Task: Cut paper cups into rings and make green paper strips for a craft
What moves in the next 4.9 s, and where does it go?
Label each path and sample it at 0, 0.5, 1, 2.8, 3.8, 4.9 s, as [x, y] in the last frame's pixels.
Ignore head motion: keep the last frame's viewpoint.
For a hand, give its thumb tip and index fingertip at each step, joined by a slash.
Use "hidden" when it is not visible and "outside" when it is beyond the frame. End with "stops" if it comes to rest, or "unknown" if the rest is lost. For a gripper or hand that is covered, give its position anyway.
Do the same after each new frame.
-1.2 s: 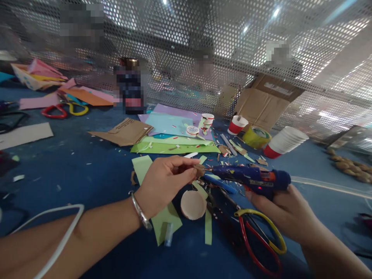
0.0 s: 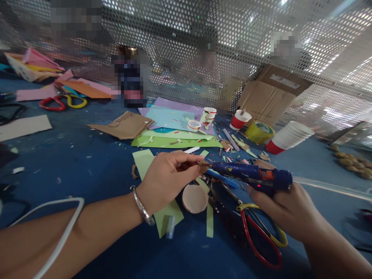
blue hot glue gun: [257, 175] [258, 174] [257, 174] [269, 161] [277, 183] [277, 183]
small brown cardboard disc: [203, 167] [203, 168] [202, 169] [202, 163] [192, 150] [190, 147]
left hand: [207, 167]/[207, 161] [203, 169]/[198, 163] [203, 170]/[196, 164] [201, 163]/[193, 162] [192, 150]/[184, 150] [189, 148]/[182, 145]
right hand: [251, 184]/[259, 193] [251, 182]/[254, 189] [250, 183]/[255, 190] [264, 162]/[275, 176] [222, 213]/[226, 206] [235, 175]/[232, 177]

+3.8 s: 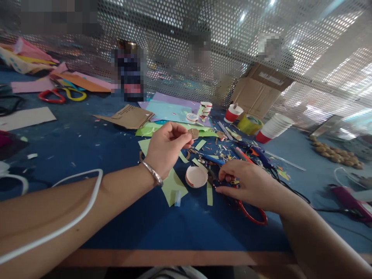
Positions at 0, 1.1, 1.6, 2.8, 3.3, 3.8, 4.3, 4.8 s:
small brown cardboard disc: [194, 134] [191, 132] [177, 120] [188, 132] [196, 142] stops
light green paper strip: [183, 157] [183, 157] [183, 157] [199, 140] [206, 132] stops
left hand: [193, 134]/[186, 134] [190, 132]/[184, 130] [176, 121]/[169, 117] [187, 130]/[180, 125] [198, 142]/[191, 136] [199, 140]/[191, 137] stops
right hand: [219, 187]/[222, 182] [229, 155]/[226, 158] [192, 154]/[189, 154] [201, 134]/[205, 131] [205, 135]/[211, 128] [203, 138]/[207, 131] [203, 138]/[207, 131] [202, 141]/[204, 130]

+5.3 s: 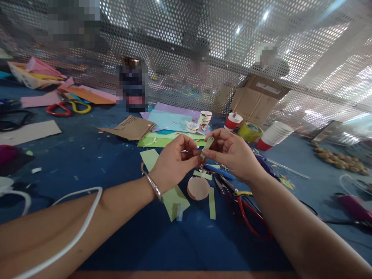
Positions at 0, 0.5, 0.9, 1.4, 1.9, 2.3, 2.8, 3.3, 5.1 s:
blue hot glue gun: [263, 164] [263, 164] [263, 164] [263, 164] [263, 164] [263, 164] [263, 164] [263, 164] [297, 154]
small brown cardboard disc: [201, 157] [200, 151] [202, 155] [202, 153] [203, 154] [198, 151] [196, 149] [198, 151] [203, 157]
light green paper strip: [207, 146] [201, 141] [203, 148] [207, 139] [206, 143] [198, 139] [196, 137] [198, 138] [201, 144]
left hand: [207, 158]/[195, 150] [199, 152]/[193, 148] [199, 155]/[200, 151] [199, 148]/[209, 150] [208, 152]/[209, 157] [201, 148]/[198, 152] [201, 147]/[197, 149] [201, 150]/[199, 150] [202, 155]/[199, 155]
right hand: [201, 154]/[206, 142] [209, 143]/[213, 140] [203, 154]/[202, 150] [204, 153]/[208, 149] [203, 150]/[209, 154] [221, 144]/[222, 146] [237, 179]/[237, 182] [262, 177]/[263, 179] [293, 160]/[291, 165]

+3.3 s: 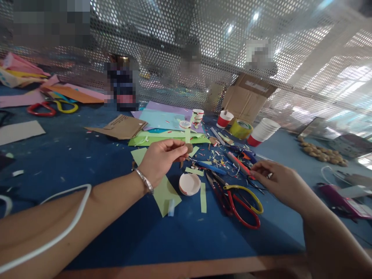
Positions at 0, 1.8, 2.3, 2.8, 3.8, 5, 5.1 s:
blue hot glue gun: [248, 156] [274, 147] [239, 167] [238, 169] stops
small brown cardboard disc: [188, 148] [194, 154] [196, 160] stops
light green paper strip: [188, 136] [191, 141] [194, 148] [196, 150] [198, 152] [197, 149] [197, 149]
left hand: [191, 148]/[190, 148] [192, 152]/[190, 152] [195, 157]/[192, 160] stops
right hand: [250, 172]/[252, 174] [274, 154]/[273, 158] [232, 179]/[237, 186] [232, 180]/[233, 185] [231, 180]/[230, 175] [234, 179]/[238, 186] [234, 179]/[238, 186]

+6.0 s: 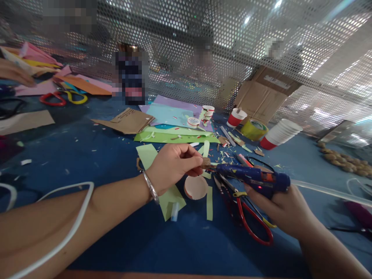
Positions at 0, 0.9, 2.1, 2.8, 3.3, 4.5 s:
blue hot glue gun: [257, 177] hidden [277, 173] stops
small brown cardboard disc: [206, 163] [200, 150] [201, 152] [204, 161] [201, 155] [210, 165]
light green paper strip: [206, 149] [198, 137] [199, 139] [204, 147] [199, 143] [211, 150]
light green paper strip: [209, 203] [209, 203] [209, 207] [212, 179] [213, 167] [211, 184]
left hand: [205, 159]/[201, 162] [201, 146]/[195, 150] [200, 149]/[196, 152] [201, 156]/[199, 159] [197, 152]/[197, 154] [209, 161]/[206, 165]

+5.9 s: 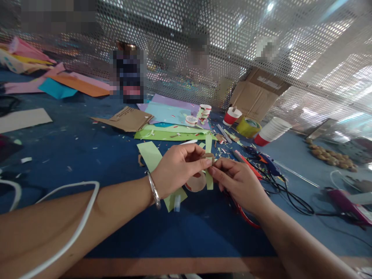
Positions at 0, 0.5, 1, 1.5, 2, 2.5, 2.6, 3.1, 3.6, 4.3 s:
light green paper strip: [209, 144] [208, 145] [206, 148] [214, 150] [213, 149] [206, 143] [206, 143] [202, 146] stops
left hand: [215, 160]/[209, 162] [214, 160]/[208, 166] [213, 163]/[206, 161] [211, 167]/[209, 153] [212, 167]/[208, 162] [214, 160]/[204, 156] [214, 160]/[205, 156] [211, 154]/[206, 162] [214, 153]/[209, 160] [212, 151]/[208, 158]
right hand: [209, 168]/[214, 179] [208, 169]/[215, 179] [207, 170]/[213, 180] [211, 165]/[213, 169] [214, 162]/[213, 168] [211, 168]/[212, 174] [211, 169]/[212, 176] [211, 170]/[213, 177] [211, 168]/[214, 177] [213, 167]/[215, 175]

